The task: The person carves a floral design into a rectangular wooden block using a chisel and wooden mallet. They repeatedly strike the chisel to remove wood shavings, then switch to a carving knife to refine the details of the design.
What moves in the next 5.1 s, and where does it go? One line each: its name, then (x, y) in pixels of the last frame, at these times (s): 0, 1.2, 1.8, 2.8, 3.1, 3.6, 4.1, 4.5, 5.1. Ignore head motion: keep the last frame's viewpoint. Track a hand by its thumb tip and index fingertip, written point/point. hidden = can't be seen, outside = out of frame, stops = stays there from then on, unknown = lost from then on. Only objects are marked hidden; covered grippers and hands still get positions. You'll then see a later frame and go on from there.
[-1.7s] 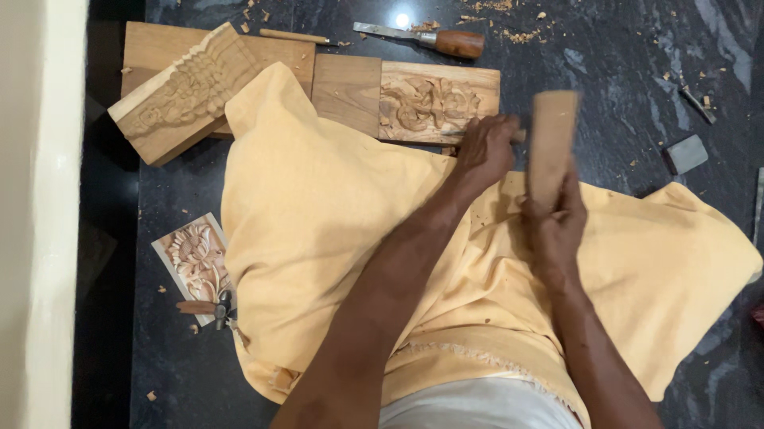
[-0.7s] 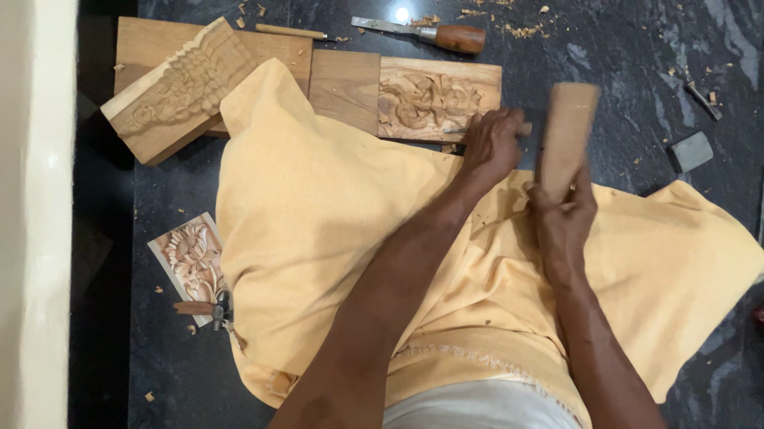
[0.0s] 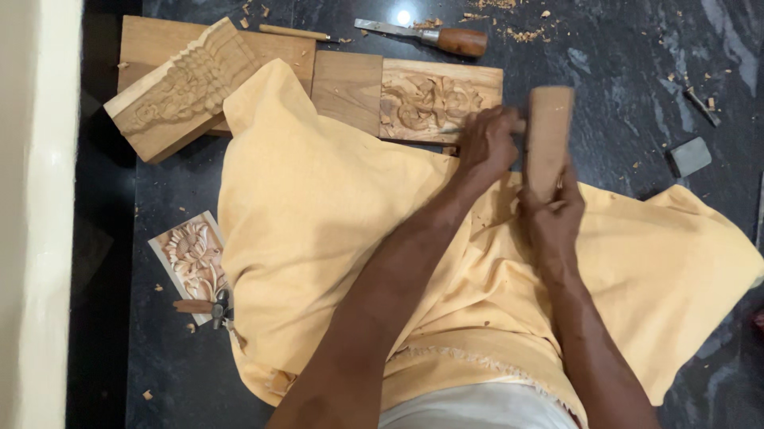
wooden mallet: (547, 144) (542, 147) (600, 140) (556, 137) (556, 136) (605, 135) (541, 146) (570, 149) (535, 153)
left hand: (510, 143)/(520, 130) (504, 134)/(517, 122) (512, 135)/(522, 130) (503, 134)/(517, 124) (504, 129)/(516, 119) (512, 139)/(517, 128) (503, 141)/(510, 132) stops
right hand: (524, 187)/(555, 148) (524, 189)/(556, 143) (554, 183)/(601, 140) (525, 180)/(562, 138) (528, 179)/(560, 140) (557, 177)/(603, 138) (515, 187)/(549, 146) (536, 183)/(562, 154) (514, 194)/(539, 157)

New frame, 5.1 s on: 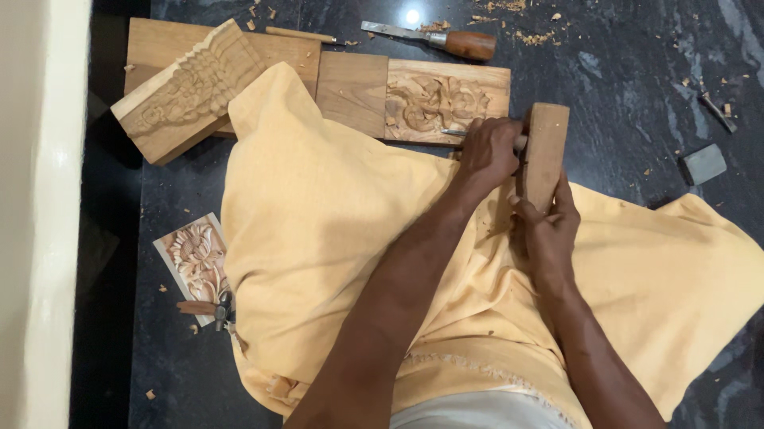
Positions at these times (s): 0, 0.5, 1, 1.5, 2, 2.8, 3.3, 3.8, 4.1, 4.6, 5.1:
wooden mallet: (543, 160) (545, 161) (557, 160) (613, 156) (606, 148) (589, 154) (580, 142) (587, 148) stops
small dark-handled chisel: (483, 138) (482, 138) (476, 135) (491, 137) (498, 135) (500, 159) outside (331, 5) (326, 0) (320, 5) (333, 2)
wooden block with floral carving: (413, 99) (413, 99) (413, 99) (413, 99) (413, 99) (413, 99) (413, 99) (408, 98) (412, 99) (436, 62) (462, 65)
left hand: (509, 150)/(517, 141) (503, 145)/(513, 141) (500, 137)/(507, 133) (512, 146)/(527, 117) (521, 147)/(528, 131) (532, 166)/(533, 165) outside outside outside outside outside
right hand: (522, 201)/(547, 163) (517, 201)/(547, 164) (516, 197)/(540, 164) (563, 191)/(605, 159) (551, 189)/(602, 153) (553, 182)/(573, 161) (547, 172)/(590, 149) (418, 116)/(435, 43) (407, 148)/(405, 65) (422, 120)/(435, 25) (428, 113)/(457, 10)

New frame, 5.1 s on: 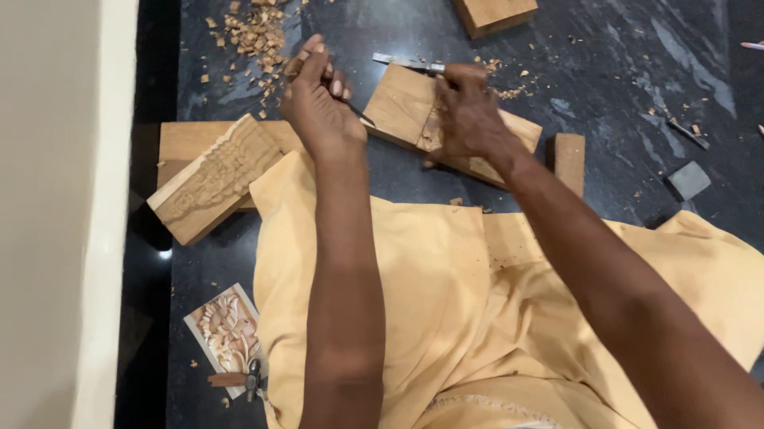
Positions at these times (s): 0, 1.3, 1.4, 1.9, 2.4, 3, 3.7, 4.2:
small dark-handled chisel: (334, 94) (325, 71) (331, 77) (324, 69) (306, 70) (277, 73) (513, 132) (529, 155)
wooden block with floral carving: (451, 125) (707, 42) (647, 56) (436, 151) (430, 150) (415, 156) stops
left hand: (317, 49)/(316, 40) (336, 49)/(330, 40) (342, 48)/(333, 39) (339, 45)/(332, 35) (316, 46)/(307, 38) (284, 53)/(273, 43) (529, 128)/(526, 115) (476, 80)/(477, 47)
right hand: (427, 169)/(439, 81) (670, 67)/outside (617, 65)/(703, 27) (484, 170)/(484, 172) (485, 154)/(509, 144) (462, 158)/(491, 137) (534, 195)/(558, 159) (528, 167)/(535, 161)

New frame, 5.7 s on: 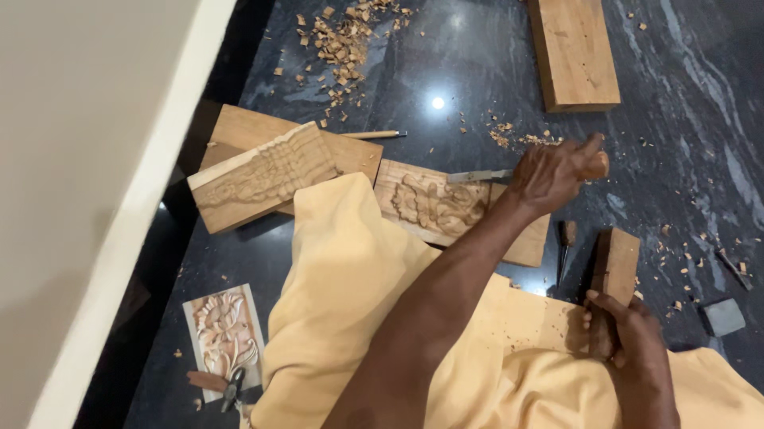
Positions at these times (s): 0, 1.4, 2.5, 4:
wooden mallet: (612, 290) (663, 183) (599, 155) (635, 160)
wide chisel with orange-brown handle: (528, 172) (513, 160) (508, 162) (491, 161)
left hand: (580, 165)/(599, 131) (566, 158)/(563, 130) (561, 154)/(558, 142) (541, 151)/(547, 139)
right hand: (595, 295)/(593, 303) (629, 184)/(668, 177) (586, 201)/(618, 171) (585, 208)/(621, 179)

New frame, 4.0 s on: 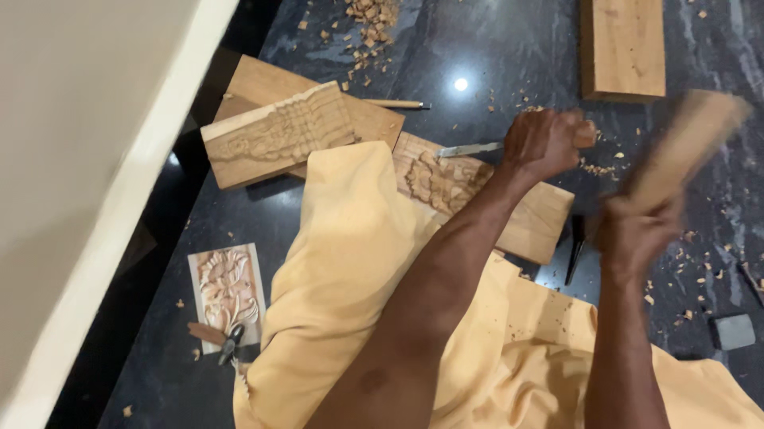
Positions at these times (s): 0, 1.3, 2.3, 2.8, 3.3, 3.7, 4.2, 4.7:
wooden mallet: (678, 155) (709, 179) (691, 219) (723, 189) (715, 175) (674, 101) (645, 121) (649, 125)
wide chisel with orange-brown handle: (518, 143) (530, 151) (533, 148) (536, 131) (531, 131) (529, 137) (529, 142) (522, 142)
left hand: (572, 138)/(580, 126) (580, 154)/(586, 141) (591, 150)/(600, 139) (600, 118)/(593, 96) (587, 112)/(587, 91) (584, 115)/(588, 96) (581, 120)/(585, 113) (579, 117)/(577, 114)
right hand: (610, 203)/(654, 175) (620, 201)/(650, 191) (618, 249)/(660, 235) (658, 202)/(716, 184) (663, 176)/(710, 153) (635, 160)/(671, 131) (615, 176)/(646, 144) (614, 179)/(641, 152)

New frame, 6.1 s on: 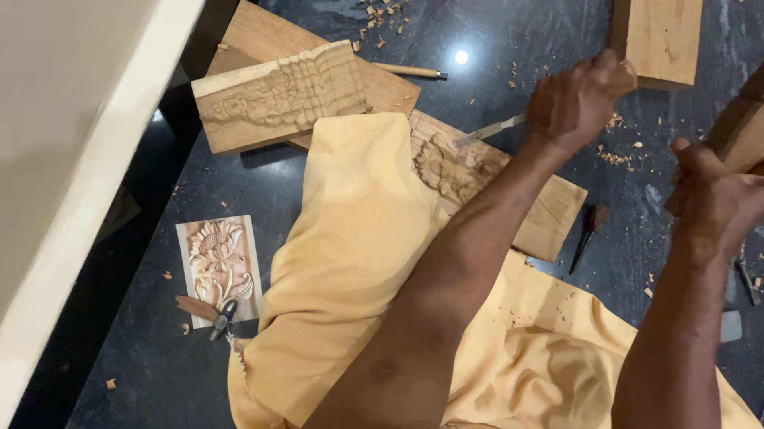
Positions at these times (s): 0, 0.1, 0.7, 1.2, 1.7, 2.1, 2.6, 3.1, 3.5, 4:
wooden mallet: (738, 133) (737, 129) (650, 72) (641, 66) (738, 131) (720, 87) (694, 80) (739, 136) (650, 92) (654, 83)
wide chisel with orange-brown handle: (544, 110) (546, 110) (540, 113) (533, 109) (541, 113) (538, 119) (524, 97) (535, 115) (534, 114) (528, 105)
left hand: (616, 78)/(612, 60) (611, 79)/(611, 56) (595, 83)/(601, 59) (584, 72)/(583, 53) (602, 81)/(613, 57) (603, 87)/(603, 78) (589, 70)/(603, 63) (592, 87)/(600, 78) (593, 84)/(596, 76) (600, 68)/(591, 57)
right hand: (680, 147)/(704, 147) (684, 146)/(692, 152) (632, 126)/(685, 79) (637, 119)/(678, 72) (683, 155)/(691, 164) (639, 149)/(688, 120) (631, 141)/(677, 112) (684, 155)/(695, 155) (615, 146)/(669, 101) (609, 146)/(668, 96)

